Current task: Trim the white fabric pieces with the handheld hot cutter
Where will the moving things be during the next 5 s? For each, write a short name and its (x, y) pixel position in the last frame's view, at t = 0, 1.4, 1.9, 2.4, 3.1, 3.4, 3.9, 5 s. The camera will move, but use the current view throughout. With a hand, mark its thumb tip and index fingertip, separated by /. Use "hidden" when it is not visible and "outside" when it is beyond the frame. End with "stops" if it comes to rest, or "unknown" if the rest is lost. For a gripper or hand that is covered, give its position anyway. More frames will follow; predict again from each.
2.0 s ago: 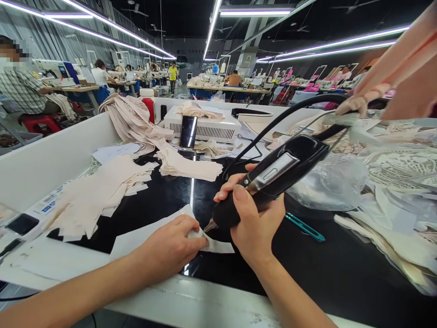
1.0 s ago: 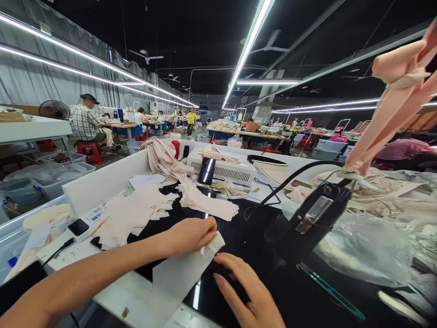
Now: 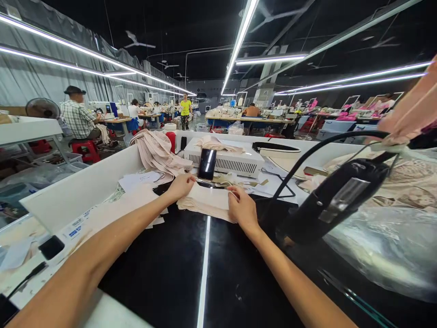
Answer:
black handheld hot cutter: (335, 200) (335, 200) (335, 200) (335, 200) (335, 200) (335, 200) (335, 200) (352, 293)
white fabric piece: (210, 197) (212, 211) stops
white fabric piece: hidden (152, 206) (175, 263) (169, 272) (198, 258) (199, 257) (200, 265) (199, 279)
left hand: (200, 182)/(196, 178) (157, 190)/(153, 197) (191, 233)/(175, 236) (196, 238)/(179, 248) (205, 311)/(200, 282) (204, 304)/(204, 285) (201, 308)/(204, 297) outside
right hand: (223, 190)/(226, 186) (194, 232)/(191, 225) unknown

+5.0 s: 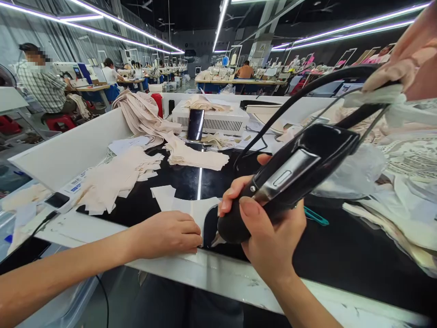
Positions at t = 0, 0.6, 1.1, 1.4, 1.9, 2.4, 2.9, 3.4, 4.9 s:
black handheld hot cutter: (290, 178) (282, 186) (283, 185) (278, 185) (278, 184) (284, 187) (281, 186) (277, 185) (276, 182)
left hand: (200, 248)/(196, 246) (199, 242)/(198, 246) (202, 238)/(203, 241) (200, 242)/(202, 241) (198, 242)/(199, 241) (192, 232)/(187, 242) (194, 232)/(194, 241) (194, 234)/(194, 243) (197, 228)/(201, 235)
right hand: (241, 189)/(252, 184) (227, 196)/(239, 185) (226, 199)/(241, 189) (229, 197)/(243, 188) (226, 194)/(242, 186) (221, 196)/(245, 190) (217, 193)/(244, 188) (220, 190)/(243, 187) (226, 194)/(246, 183)

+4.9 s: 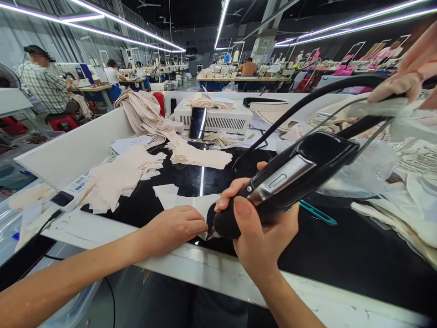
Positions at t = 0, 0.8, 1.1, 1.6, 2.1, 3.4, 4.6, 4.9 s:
black handheld hot cutter: (287, 180) (284, 177) (294, 173) (287, 177) (283, 179) (291, 150) (300, 149) (286, 153)
white fabric piece: (191, 202) (190, 204) (190, 203) (190, 203) (189, 203) (179, 219) stops
left hand: (201, 227)/(204, 235) (201, 234)/(205, 240) (201, 233)/(205, 241) (200, 234)/(205, 242) (200, 234)/(206, 240) (220, 222)/(222, 218) (215, 220)/(216, 209) (215, 218)/(218, 209)
right hand: (231, 193)/(251, 181) (234, 188)/(258, 165) (240, 180)/(267, 162) (233, 183)/(259, 163) (233, 185)/(259, 165) (249, 156)/(270, 156) (254, 155)/(272, 156) (246, 158)/(264, 158)

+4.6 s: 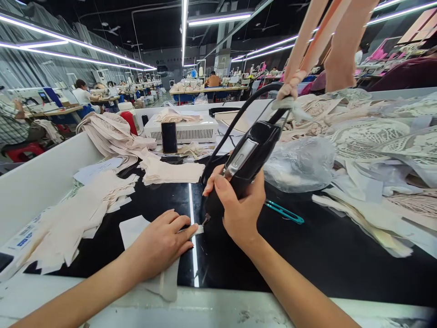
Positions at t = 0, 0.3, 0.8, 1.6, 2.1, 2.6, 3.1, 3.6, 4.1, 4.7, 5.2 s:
black handheld hot cutter: (246, 162) (237, 166) (238, 166) (235, 166) (237, 163) (245, 166) (246, 167) (246, 167) (243, 162) (226, 163) (234, 162)
white fabric piece: (152, 250) (152, 250) (152, 250) (152, 249) (152, 249) (152, 250) (155, 248) (168, 252) (171, 250) stops
left hand: (193, 241)/(194, 228) (193, 239)/(196, 228) (194, 237)/(198, 237) (192, 238)/(201, 233) (193, 238)/(202, 233) (193, 238)/(204, 234) (185, 235)/(191, 237) (178, 233)/(185, 240) (180, 234)/(186, 238) stops
right hand: (209, 173)/(226, 171) (204, 176)/(221, 172) (205, 176)/(223, 172) (204, 174)/(223, 173) (205, 172)/(224, 170) (210, 175)/(227, 172) (209, 178)/(227, 176) (211, 177)/(231, 167) (208, 172)/(230, 162) (195, 173)/(214, 163) (204, 170)/(226, 161)

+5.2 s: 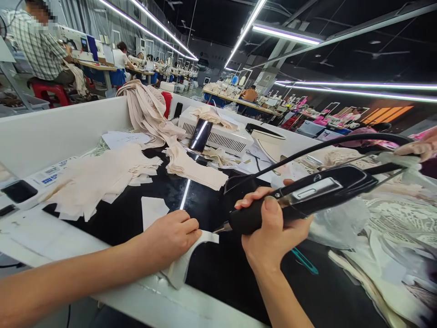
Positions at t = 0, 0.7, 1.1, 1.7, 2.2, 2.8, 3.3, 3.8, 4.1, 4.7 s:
black handheld hot cutter: (304, 196) (305, 200) (306, 201) (307, 209) (302, 211) (293, 208) (295, 208) (296, 209) (290, 205) (286, 202)
white fabric piece: (174, 242) (174, 243) (174, 243) (171, 240) (167, 238) (166, 236) stops
left hand: (188, 233)/(191, 237) (189, 233)/(191, 238) (188, 232)/(192, 238) (183, 230)/(194, 236) (185, 231)/(195, 234) (197, 235)/(196, 241) (196, 236)/(199, 239) (195, 228)/(189, 235) stops
right hand: (264, 189)/(284, 188) (263, 195)/(279, 195) (262, 197)/(279, 193) (260, 201)/(281, 191) (251, 204)/(273, 203) (247, 200)/(267, 204) (249, 199)/(268, 203) (251, 201)/(269, 204) (248, 197)/(269, 200) (246, 193)/(266, 198)

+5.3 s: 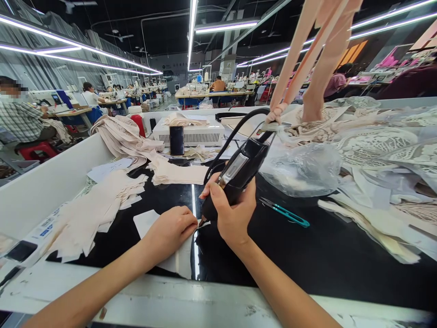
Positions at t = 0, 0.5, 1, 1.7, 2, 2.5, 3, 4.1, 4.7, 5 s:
black handheld hot cutter: (237, 174) (237, 174) (238, 173) (248, 171) (241, 173) (249, 171) (248, 171) (246, 171) (251, 182) (249, 182)
white fabric piece: (168, 243) (168, 243) (168, 242) (169, 242) (169, 242) (169, 242) (169, 242) (173, 232) (172, 226) (173, 222)
left hand: (194, 223)/(194, 229) (198, 221)/(196, 229) (194, 224)/(197, 227) (191, 225)/(200, 226) (193, 226)/(200, 225) (191, 225)/(200, 227) (190, 225)/(202, 228) (168, 235)/(183, 239) (176, 230)/(187, 234) (178, 234)/(187, 238)
right hand: (206, 181)/(223, 178) (207, 181)/(223, 178) (208, 180)/(225, 178) (216, 177)/(233, 176) (211, 178)/(226, 178) (218, 177)/(234, 176) (217, 176)/(235, 175) (214, 178)/(234, 176) (211, 189)/(231, 189) (211, 190)/(231, 190)

